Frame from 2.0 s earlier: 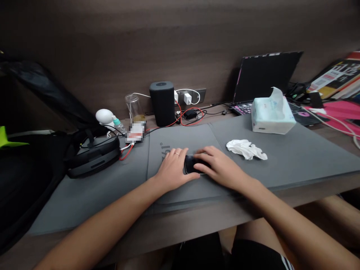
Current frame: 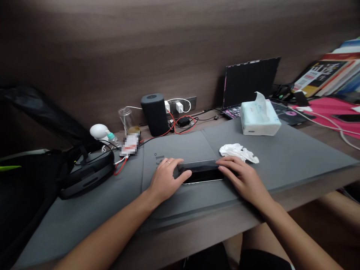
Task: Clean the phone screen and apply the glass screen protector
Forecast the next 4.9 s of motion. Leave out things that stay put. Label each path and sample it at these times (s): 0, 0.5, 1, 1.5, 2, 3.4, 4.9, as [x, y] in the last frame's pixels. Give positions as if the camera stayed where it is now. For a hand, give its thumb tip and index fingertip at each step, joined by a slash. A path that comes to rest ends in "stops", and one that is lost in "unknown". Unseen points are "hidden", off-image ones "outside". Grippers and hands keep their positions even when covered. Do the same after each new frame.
crumpled white tissue: [238, 153] [238, 153] [226, 153] [213, 166] [186, 176] [187, 179] [229, 159]
clear glass screen protector: [198, 167] [196, 154] [193, 155] stops
left hand: [188, 170]/[185, 162] [186, 167]/[175, 149] [181, 163]/[181, 155] [178, 160]/[183, 158] [175, 161]/[182, 159] [175, 162]/[182, 159] [183, 167]/[190, 170]
right hand: [222, 167]/[216, 165] [214, 146]/[214, 150] [229, 155]/[222, 150] [217, 173]/[206, 168] [183, 189]/[177, 175] [185, 190]/[175, 182] [240, 163]/[226, 156]

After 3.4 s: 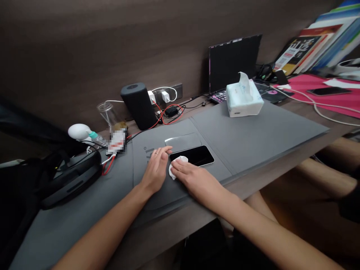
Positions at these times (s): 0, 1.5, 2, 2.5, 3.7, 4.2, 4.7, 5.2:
crumpled white tissue: [177, 167] [216, 141] [222, 133] stops
clear glass screen protector: [183, 143] [183, 143] [183, 143] [183, 145] [189, 156] stops
left hand: [164, 151]/[173, 148] [173, 156]/[181, 158] [176, 163]/[180, 154] [169, 152]/[168, 147] [183, 168]/[180, 155] stops
right hand: [178, 177]/[167, 172] [228, 143]/[215, 139] [187, 137]/[184, 128] [195, 138]/[195, 141] [203, 168]/[195, 162] [206, 158]/[200, 144] [205, 162]/[200, 146] [206, 161]/[199, 147]

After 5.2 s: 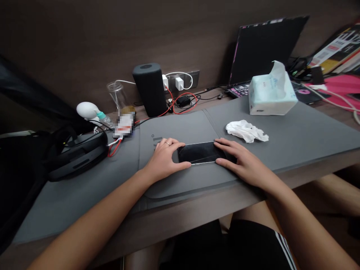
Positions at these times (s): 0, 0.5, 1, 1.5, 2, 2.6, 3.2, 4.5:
crumpled white tissue: [247, 131] [247, 131] [247, 131] [247, 131] [247, 131] [234, 130] [179, 156] [215, 146]
right hand: [218, 159]/[211, 143] [217, 159]/[212, 144] [217, 161]/[211, 143] [218, 161]/[212, 145] [231, 151]/[225, 135] [234, 130]/[230, 130] [187, 158]/[182, 161] [223, 155]/[217, 148]

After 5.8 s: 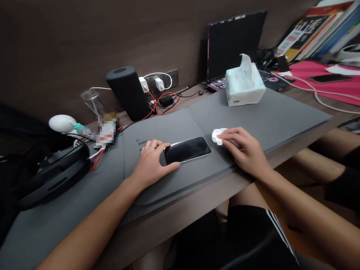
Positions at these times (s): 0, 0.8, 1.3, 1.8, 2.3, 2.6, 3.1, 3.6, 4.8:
crumpled white tissue: [219, 136] [215, 140] [210, 140] [211, 140] [199, 139] [186, 147] [189, 144] [198, 141] [172, 149]
right hand: [224, 140]/[217, 138] [219, 144]/[211, 141] [216, 145]/[210, 142] [217, 145]/[210, 142] [208, 143]/[200, 143] [192, 151]/[185, 155] [192, 151]/[188, 153] [203, 147]/[195, 146] [176, 153]/[172, 155]

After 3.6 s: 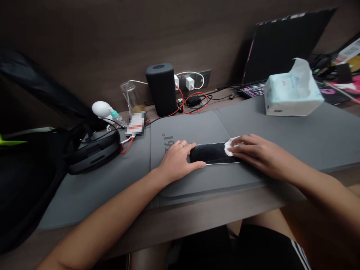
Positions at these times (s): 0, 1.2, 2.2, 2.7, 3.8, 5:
crumpled white tissue: [231, 147] [202, 150] [205, 155] [226, 153] stops
right hand: [235, 155]/[224, 152] [206, 155]/[199, 156] [208, 157]/[209, 161] [227, 156]/[227, 160] [228, 153]/[226, 157] [227, 155]/[228, 161]

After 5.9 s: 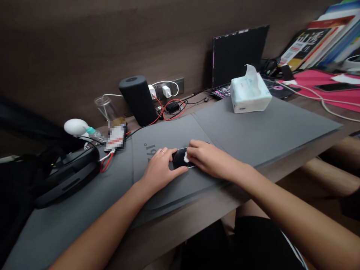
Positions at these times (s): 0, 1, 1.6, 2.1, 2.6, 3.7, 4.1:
crumpled white tissue: [187, 157] [209, 153] [192, 157] [176, 160] [183, 158] [201, 152] [187, 157]
left hand: [186, 167]/[179, 152] [185, 167]/[178, 153] [185, 167]/[178, 154] [185, 166]/[177, 161] [186, 167]/[178, 155] stops
right hand: [188, 157]/[192, 163] [209, 153]/[213, 158] [194, 157]/[198, 162] [177, 160]/[178, 164] [184, 157]/[188, 163] [203, 154]/[209, 160] [188, 156]/[193, 162]

